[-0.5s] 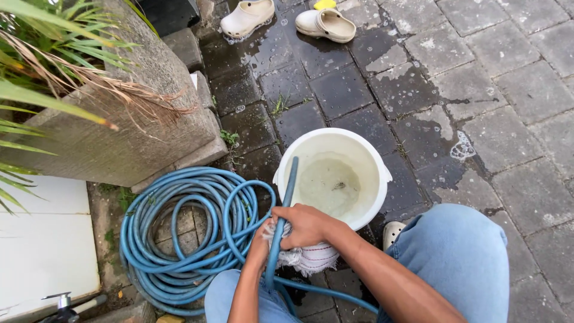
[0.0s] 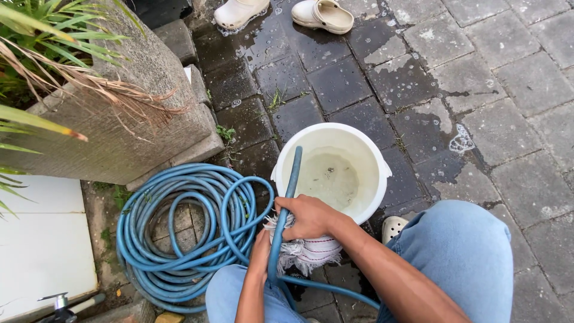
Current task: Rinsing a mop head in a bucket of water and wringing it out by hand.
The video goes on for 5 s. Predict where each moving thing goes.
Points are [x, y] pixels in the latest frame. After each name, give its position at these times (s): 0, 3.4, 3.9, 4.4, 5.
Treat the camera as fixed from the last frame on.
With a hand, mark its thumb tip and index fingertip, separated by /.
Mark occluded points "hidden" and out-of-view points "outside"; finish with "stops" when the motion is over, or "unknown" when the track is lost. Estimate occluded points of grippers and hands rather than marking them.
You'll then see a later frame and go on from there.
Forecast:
white string mop head: [303, 247] hidden hidden [370, 267] [347, 260]
blue garden hose: [282, 218] hidden hidden [423, 222] [331, 241]
metal tap handle: [58, 299] [34, 300] [44, 285] [44, 290] [43, 301]
left hand: [268, 225]/[281, 223] [63, 295]/[11, 302] [50, 283]/[42, 275] [86, 262]/[79, 269] [283, 199]/[288, 207]

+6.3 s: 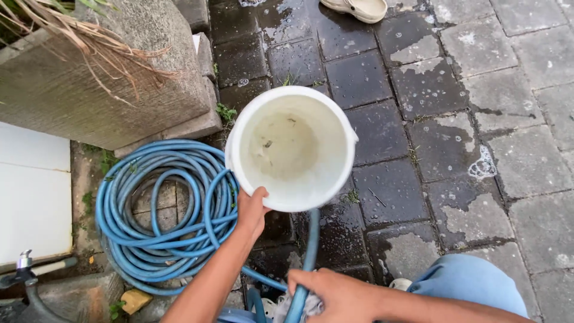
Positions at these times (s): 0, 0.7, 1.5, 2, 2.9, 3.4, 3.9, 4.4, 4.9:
white plastic bucket: [291, 149] [292, 151] [306, 146] [304, 147] [316, 162] [333, 179] [330, 176] [331, 173] [337, 167]
white string mop head: [300, 308] [330, 284] [325, 238] [345, 257] [317, 269] [316, 283] [313, 265] [322, 288] [358, 298]
blue garden hose: [308, 269] [302, 240] [305, 195] [319, 212] [289, 218] [281, 250] [293, 260] [302, 270] [330, 261]
left hand: [267, 194]/[263, 180] [265, 190]/[260, 173] [274, 181]/[271, 162] [271, 181]/[269, 162] [272, 189]/[274, 178] [286, 192]/[286, 185] [283, 175]/[274, 173] [282, 169]/[277, 174] [288, 165]/[286, 162]
right hand: outside/[297, 300] [306, 267]/[301, 243] [305, 238]/[298, 212] [320, 239]/[318, 218] [297, 264]/[283, 236] [294, 300]/[276, 274] [307, 317]/[287, 288] outside/[291, 296] [334, 316]/[318, 285]

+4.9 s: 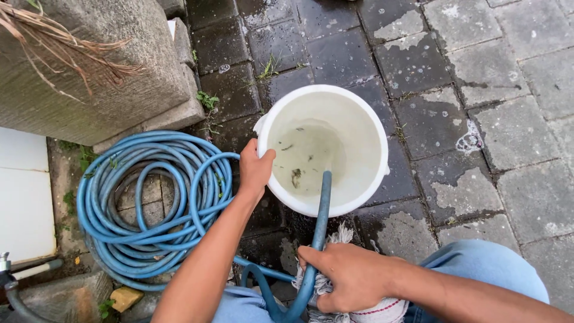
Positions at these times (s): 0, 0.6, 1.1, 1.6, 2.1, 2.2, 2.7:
white plastic bucket: [323, 151] [308, 157] [301, 160] [301, 158] stops
white string mop head: [345, 283] [323, 289] [318, 287] [304, 281] [299, 279] [298, 284] [291, 251]
blue garden hose: [317, 247] [315, 265] [312, 263] [305, 258] [294, 259] [292, 248] [270, 210]
left hand: [273, 152]/[271, 149] [259, 163]/[258, 154] [255, 171]/[254, 159] [256, 172]/[247, 164] [259, 169]/[249, 165] stops
right hand: [322, 301]/[306, 272] outside/[306, 293] outside/[303, 293] outside/[296, 286] [303, 316]/[288, 285] [298, 306]/[288, 274] [278, 245]/[270, 223]

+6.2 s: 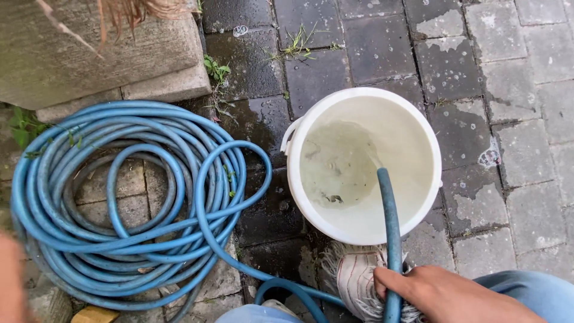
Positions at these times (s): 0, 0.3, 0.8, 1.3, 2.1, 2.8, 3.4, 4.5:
white string mop head: [363, 280] [362, 296] outside outside [332, 173] [329, 171] [335, 169] [331, 173]
blue garden hose: [394, 256] [397, 265] [296, 279] [84, 252] [58, 205] stops
right hand: [409, 307]/[381, 276] outside/[379, 286] outside/[375, 266] outside/[494, 277] [330, 167]/[313, 142] [320, 173]/[307, 158] [336, 162]/[329, 146] [325, 150]/[335, 152]

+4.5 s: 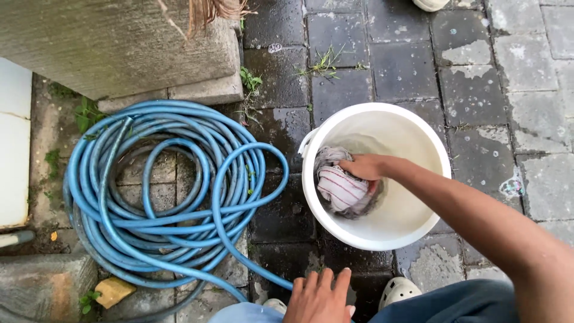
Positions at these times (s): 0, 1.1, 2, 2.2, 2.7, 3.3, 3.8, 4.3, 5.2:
white string mop head: [345, 184] [342, 185] [348, 186] [344, 188] [339, 178] [343, 191] [345, 170] [340, 181] [336, 173]
left hand: [350, 316]/[344, 269] [343, 297]/[349, 281] [340, 299]/[344, 286] [338, 304]/[343, 287] [337, 303]/[342, 285] [346, 294]/[345, 283] [338, 301]/[342, 287] [348, 292]/[346, 280] [341, 294]/[345, 281]
right hand: [341, 162]/[351, 164] [338, 183]/[330, 150] [334, 185]/[321, 162] [328, 176]/[330, 155] [338, 182]/[331, 154] [329, 186]/[324, 187] [336, 161]/[337, 141] [333, 188]/[315, 169] [348, 183]/[347, 170]

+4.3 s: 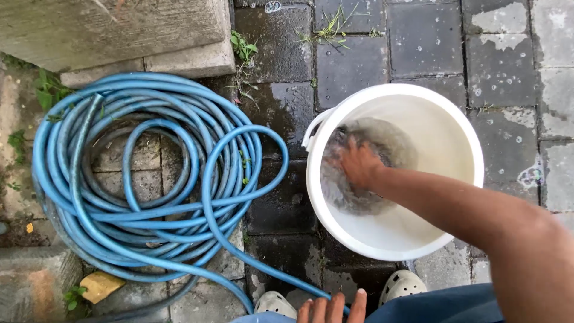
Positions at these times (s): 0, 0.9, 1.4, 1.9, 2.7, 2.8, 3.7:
white string mop head: [354, 175] [352, 170] [363, 174] [359, 179] [356, 178] [364, 175] [373, 168]
left hand: [361, 303]/[359, 291] [353, 305]/[357, 290] [361, 305]/[359, 292] [361, 310]/[364, 292] [347, 312]/[348, 296] [348, 309]/[347, 296] [343, 313]/[352, 295]
right hand: [346, 183]/[326, 161] [365, 183]/[365, 166] [342, 195]/[324, 174] [338, 168]/[333, 149] [337, 206]/[336, 171] [344, 197]/[342, 173] [396, 207]/[384, 156]

